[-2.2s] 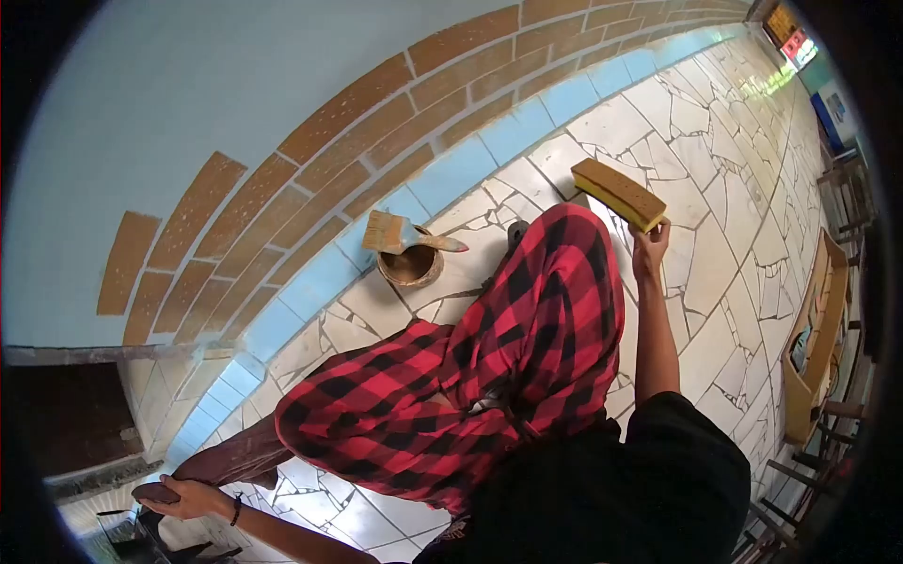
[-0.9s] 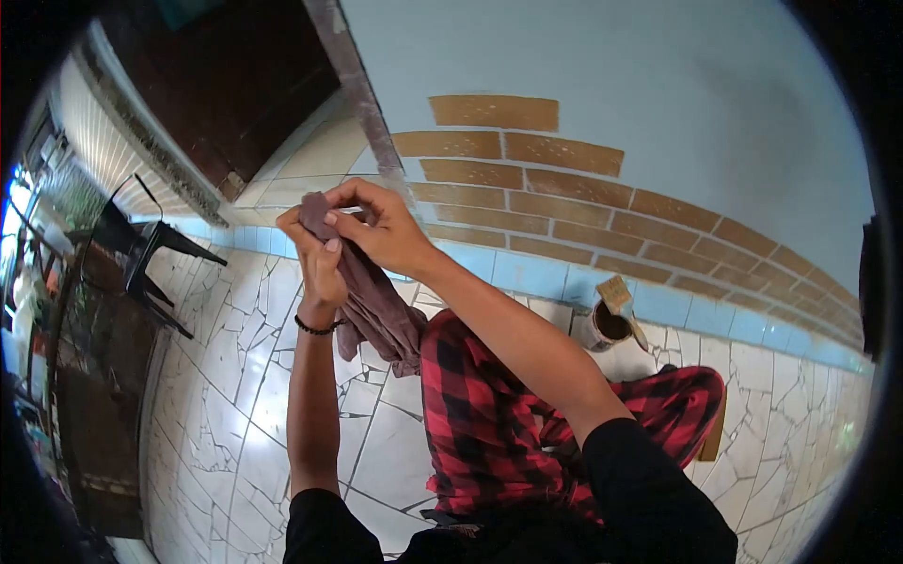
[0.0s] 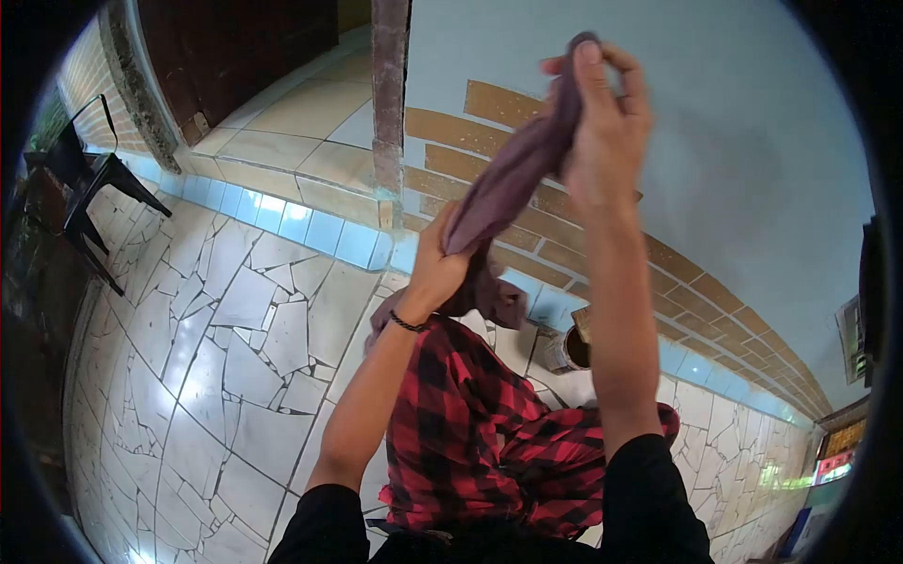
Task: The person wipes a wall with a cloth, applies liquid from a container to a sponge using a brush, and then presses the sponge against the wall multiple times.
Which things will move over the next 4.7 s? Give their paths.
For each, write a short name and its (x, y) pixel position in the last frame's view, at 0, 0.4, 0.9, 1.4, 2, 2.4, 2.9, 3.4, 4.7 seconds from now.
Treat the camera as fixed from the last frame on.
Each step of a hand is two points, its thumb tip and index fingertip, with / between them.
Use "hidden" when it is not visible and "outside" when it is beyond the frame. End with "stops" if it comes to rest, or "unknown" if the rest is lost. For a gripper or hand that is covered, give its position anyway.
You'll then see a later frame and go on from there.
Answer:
purple-brown cloth: (487, 211) (550, 220) (622, 214) (625, 201) (635, 209) (627, 211) (616, 206) (621, 214) (629, 221)
left hand: (477, 237)/(472, 202) (547, 276)/(542, 234) (649, 239)/(641, 210) (654, 212)/(669, 209) (667, 229)/(678, 224) (659, 229)/(669, 220) (641, 212)/(653, 207) (649, 224)/(661, 221) (650, 226)/(664, 229)
right hand: (584, 48)/(581, 45) outside (518, 86)/(495, 75) (519, 87)/(493, 77) (536, 94)/(506, 80) (528, 85)/(501, 73) (522, 86)/(492, 75) (536, 93)/(509, 81) (580, 106)/(547, 95)

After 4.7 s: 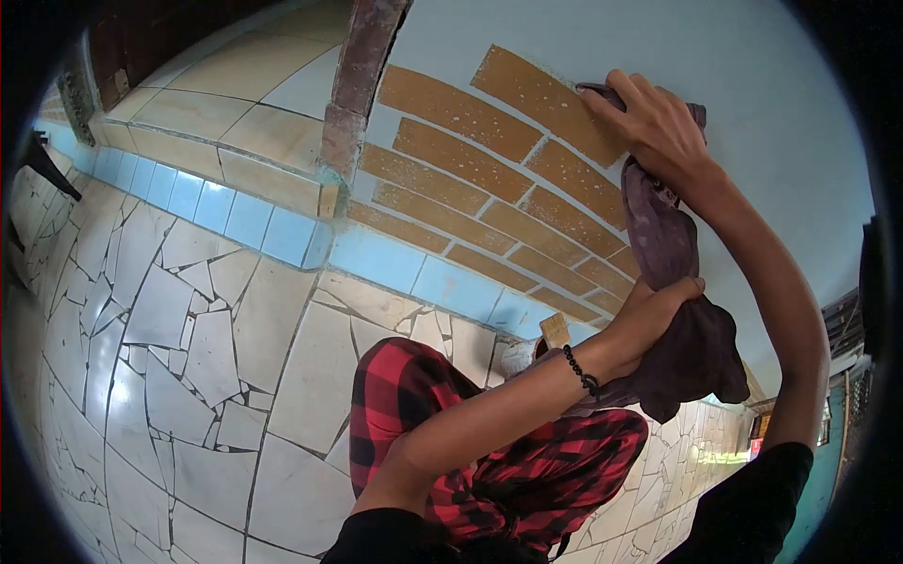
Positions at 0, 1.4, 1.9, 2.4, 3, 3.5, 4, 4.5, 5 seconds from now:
purple-brown cloth: (669, 264) (648, 255) (641, 255) (644, 250) (643, 248) (638, 244) (629, 239) (624, 239) (586, 271)
left hand: (697, 278)/(699, 277) (681, 268)/(691, 283) (675, 265)/(686, 279) (669, 262)/(681, 274) (670, 258)/(682, 272) (665, 247)/(677, 258) (658, 245)/(670, 255) (657, 249)/(671, 262) (655, 246)/(662, 245)
right hand: (625, 114)/(591, 90) (612, 112)/(578, 84) (612, 111)/(576, 85) (611, 111)/(576, 86) (600, 97)/(578, 66) (560, 72)/(549, 56) (583, 88)/(569, 75) (605, 106)/(600, 97) (696, 398)/(686, 361)

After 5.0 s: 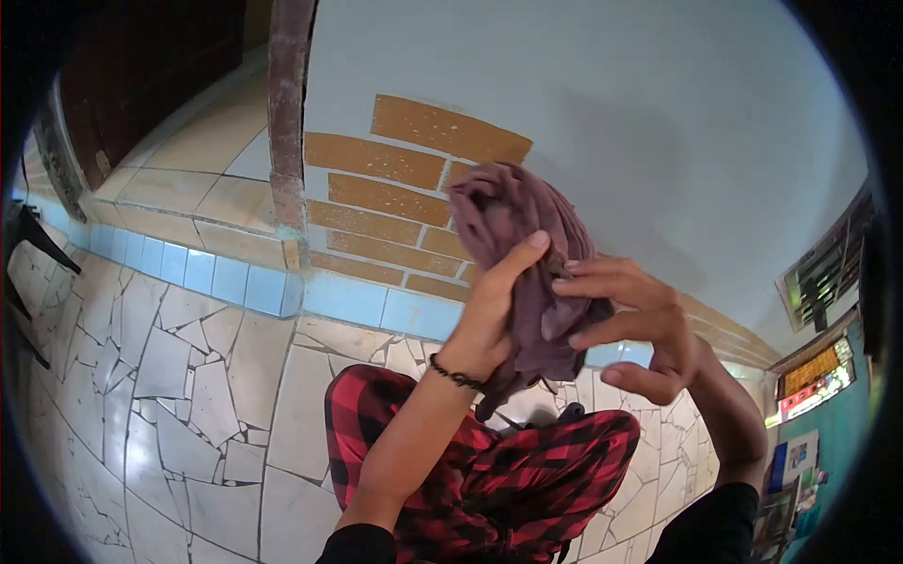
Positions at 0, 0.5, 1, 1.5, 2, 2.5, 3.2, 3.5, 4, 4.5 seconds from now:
purple-brown cloth: (533, 275) (119, 321) (143, 353) stops
yellow and brown rectangular sponge: hidden (638, 435) (638, 435) (638, 435) (638, 435) (638, 435) (638, 435) (638, 435) (634, 435) (696, 397)
left hand: (535, 234)/(557, 231) (79, 292)/(81, 280) (308, 317)/(294, 275) (464, 430)/(479, 388) (547, 464)/(525, 399) (489, 313)/(466, 259) (492, 350)/(488, 347) (503, 346)/(495, 346) (488, 339)/(481, 346) (507, 364)/(503, 362)
right hand: (607, 375)/(583, 338) (607, 407)/(609, 393) (605, 388)/(609, 379) (509, 439)/(479, 371) (582, 402)/(548, 327) (557, 449)/(541, 429) (680, 403)/(682, 400) (619, 468)/(655, 475) (609, 464)/(640, 463) (670, 433)/(703, 432)

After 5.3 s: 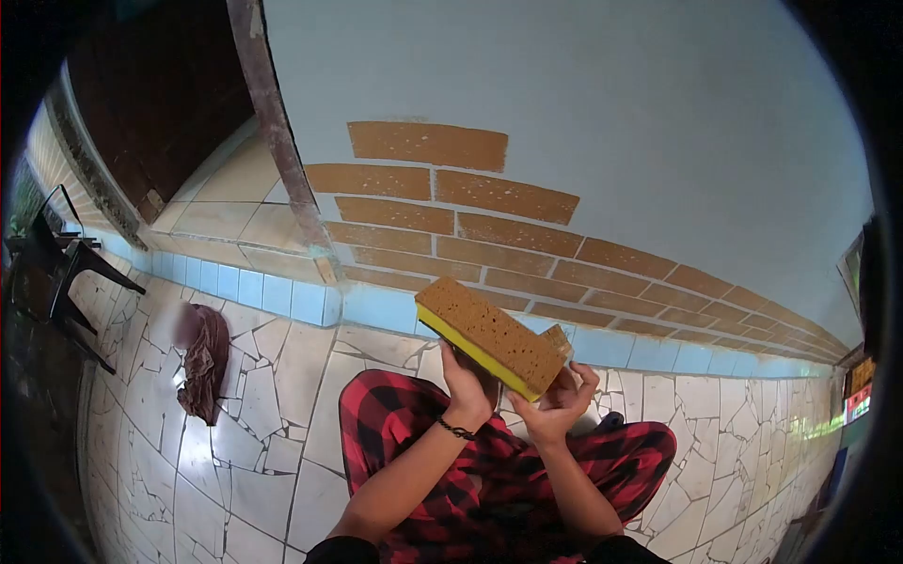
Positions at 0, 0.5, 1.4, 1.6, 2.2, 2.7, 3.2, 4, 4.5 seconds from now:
yellow and brown rectangular sponge: (490, 337) (451, 339) (483, 350) (481, 352) (486, 357) (495, 362) (498, 363) (500, 364) (506, 371)
paintbrush: (562, 347) (562, 347) (562, 347) (562, 347) (601, 359) (574, 364) (562, 364) (574, 363) (564, 365)
left hand: (440, 337)/(470, 318) (407, 335)/(439, 315) (450, 337)/(483, 323) (451, 333)/(481, 320) (464, 341)/(495, 334) (475, 345)/(508, 342) (476, 345)/(509, 344) (479, 346)/(508, 345) (483, 351)/(512, 352)
right hand: (511, 394)/(571, 363) (534, 407)/(562, 368) (609, 369)/(617, 350) (573, 395)/(595, 352) (614, 358)/(620, 351) (578, 360)/(583, 358) (564, 363)/(571, 359) (580, 355)/(582, 355) (569, 362)/(570, 359)

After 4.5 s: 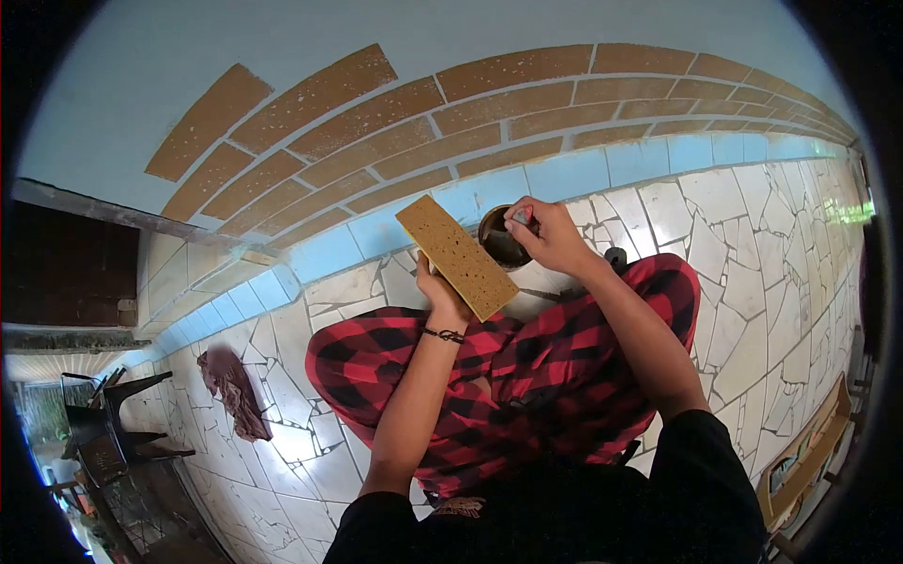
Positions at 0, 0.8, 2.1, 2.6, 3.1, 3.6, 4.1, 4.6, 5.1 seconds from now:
yellow and brown rectangular sponge: (456, 258) (464, 252) (466, 251) (470, 251) (467, 250) (470, 254) (468, 248) (478, 251) (484, 279)
paintbrush: (511, 226) (491, 231) (528, 214) (517, 231) (533, 215) (542, 209) (548, 211) (567, 183) (537, 175)
left hand: (419, 250)/(453, 233) (422, 247)/(456, 231) (423, 245)/(461, 229) (425, 245)/(462, 229) (424, 245)/(459, 229) (424, 251)/(460, 234) (430, 248)/(462, 236) (440, 239)/(469, 228) (462, 249)/(503, 246)
right hand: (511, 222)/(512, 218) (490, 234)/(498, 217) (517, 199)/(524, 191) (516, 213)/(516, 213) (551, 176)/(549, 187) (562, 178)/(562, 186) (566, 179)/(570, 186) (591, 158)/(592, 168) (564, 121)/(566, 119)

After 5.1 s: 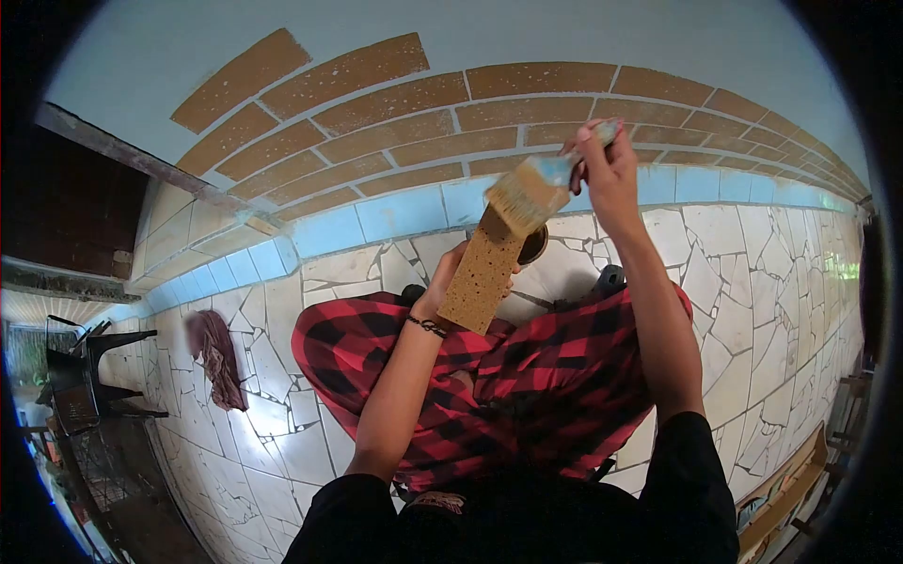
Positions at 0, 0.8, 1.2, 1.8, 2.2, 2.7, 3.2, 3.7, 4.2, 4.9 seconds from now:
yellow and brown rectangular sponge: (483, 272) (494, 282) (497, 276) (495, 268) (489, 263) (482, 257) (492, 262) (456, 241) stops
paintbrush: (547, 179) (585, 191) (589, 185) (566, 201) (540, 245) (496, 269) (561, 204) (522, 216) (516, 220) (538, 208)
left hand: (465, 241)/(505, 244) (485, 244)/(512, 256) (485, 246)/(513, 257) (476, 237)/(503, 246) (472, 236)/(502, 242) (455, 228)/(479, 225) (471, 233)/(498, 241) (425, 225)/(450, 220) (419, 223)/(443, 215) (417, 221)/(441, 214)
right hand: (580, 131)/(582, 130) (619, 144)/(619, 142) (621, 140)/(622, 139) (576, 199)/(589, 189) (570, 226)/(572, 215) (515, 299)/(527, 289) (596, 182)/(601, 173) (525, 206)/(535, 193) (512, 216)/(522, 206) (537, 195)/(547, 190)

